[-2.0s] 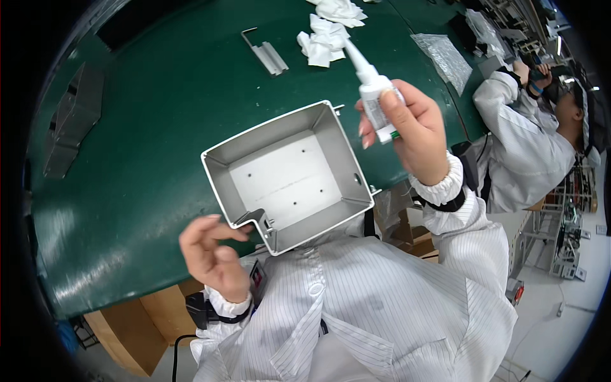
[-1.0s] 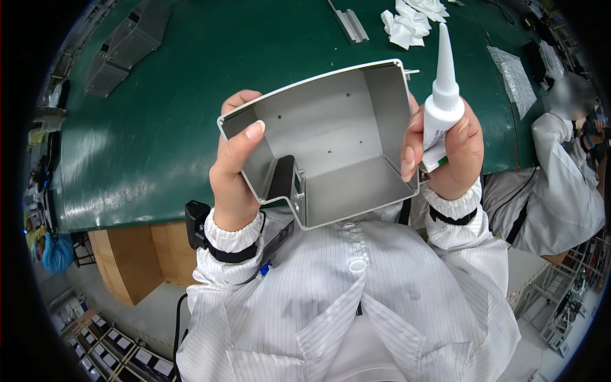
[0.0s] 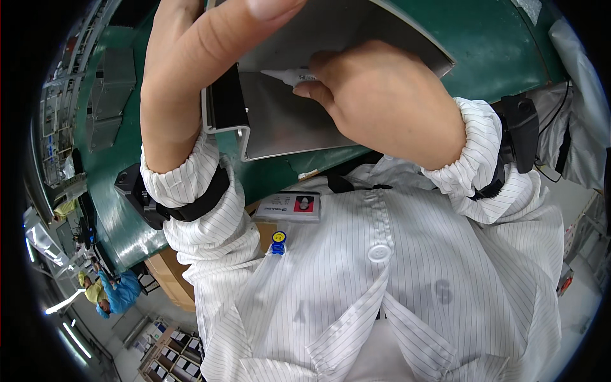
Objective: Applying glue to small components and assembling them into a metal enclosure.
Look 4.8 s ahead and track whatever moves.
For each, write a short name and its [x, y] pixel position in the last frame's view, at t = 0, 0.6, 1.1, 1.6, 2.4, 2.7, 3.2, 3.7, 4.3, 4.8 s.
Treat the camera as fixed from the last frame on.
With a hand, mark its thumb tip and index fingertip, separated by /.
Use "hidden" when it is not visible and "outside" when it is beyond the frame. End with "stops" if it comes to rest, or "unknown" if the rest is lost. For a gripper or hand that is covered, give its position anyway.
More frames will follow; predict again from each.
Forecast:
gray metal enclosure: [310, 76] [318, 82] [320, 88] [315, 102] [342, 97] [357, 93] [366, 87] [384, 78] [263, 72] [259, 79]
white glue tube with green end: [301, 77] [297, 78] [300, 76] [305, 80] hidden hidden hidden hidden [446, 30] outside
left hand: [342, 58]/outside [379, 60]/outside [501, 51]/outside [437, 68]/outside [372, 94]/outside [381, 98]/outside [396, 100]/outside [400, 106]/[444, 46] [161, 56]/[188, 36] [175, 95]/[199, 82]
right hand: [313, 91]/[327, 78] [314, 91]/[319, 89] [310, 83]/[320, 83] [313, 87]/[320, 84] [328, 88]/[333, 84] [336, 93]/[336, 86] [341, 91]/[336, 83] [356, 92]/[360, 91] [446, 48]/[428, 53] outside

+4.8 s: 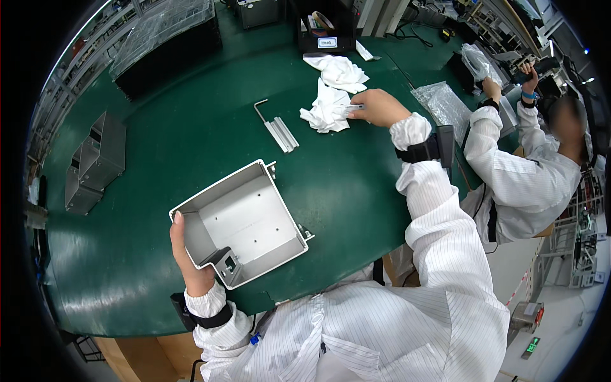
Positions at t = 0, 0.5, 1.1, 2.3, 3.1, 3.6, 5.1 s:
gray metal enclosure: [242, 223] [238, 230] [241, 217] [230, 206] stops
white glue tube with printed label: [365, 52] [363, 53] [394, 62] [279, 260] [359, 143] [368, 143] [382, 145]
left hand: [173, 219]/[191, 210] [180, 227]/[191, 210] [184, 216]/[193, 203] [296, 234]/[296, 219] [358, 134]/[360, 129] [323, 135]/[288, 126] [324, 115]/[318, 127]
right hand: [349, 115]/[355, 106] [363, 53]/[375, 49] [394, 72]/[397, 68] [311, 234]/[311, 212] [357, 126]/[348, 130] [357, 128]/[352, 131] [369, 136]/[366, 135]

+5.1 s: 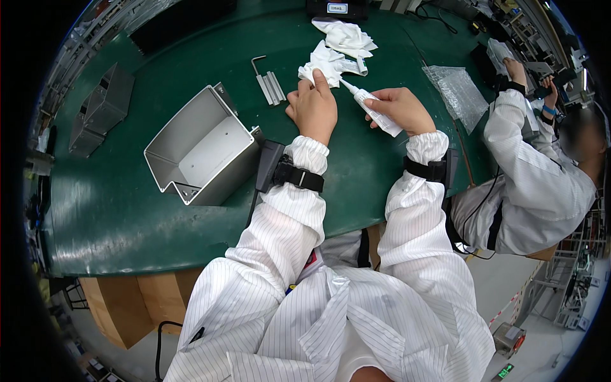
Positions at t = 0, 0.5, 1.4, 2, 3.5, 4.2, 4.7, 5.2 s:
white glue tube with printed label: [375, 110] [378, 111] [317, 112] [305, 148] [301, 163] [267, 171] [262, 159] [300, 172]
left hand: [319, 73]/[315, 87] [323, 75]/[321, 88] [293, 118]/[326, 120] [282, 189]/[279, 207] [280, 193]/[280, 201] [264, 184]/[267, 193] [257, 177]/[260, 192] [295, 194]/[274, 206]
right hand: [366, 101]/[365, 102] [370, 104]/[369, 106] [334, 163]/[335, 178] [293, 189]/[289, 208] [291, 188]/[285, 199] [289, 200]/[292, 204] [279, 216]/[293, 200] [311, 195]/[323, 214]

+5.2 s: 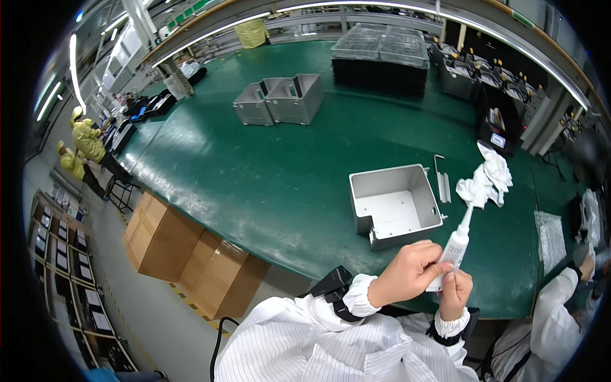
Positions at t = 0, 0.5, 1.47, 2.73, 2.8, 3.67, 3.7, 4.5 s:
white glue tube with printed label: [452, 253] [453, 257] [449, 238] [440, 240] [442, 239] [430, 233] [431, 233] [440, 244]
left hand: [449, 265]/[428, 267] [448, 267]/[428, 265] [444, 251]/[436, 246] [442, 253]/[423, 260] [442, 251]/[423, 259] [424, 260]/[417, 263] [422, 261]/[416, 264] [429, 275]/[418, 269]
right hand: [448, 272]/[441, 289] [446, 271]/[438, 285] [470, 233]/[463, 242] [459, 274]/[455, 270] [442, 276]/[450, 269] [422, 270]/[440, 254] [418, 271]/[437, 252] [425, 267]/[442, 276]

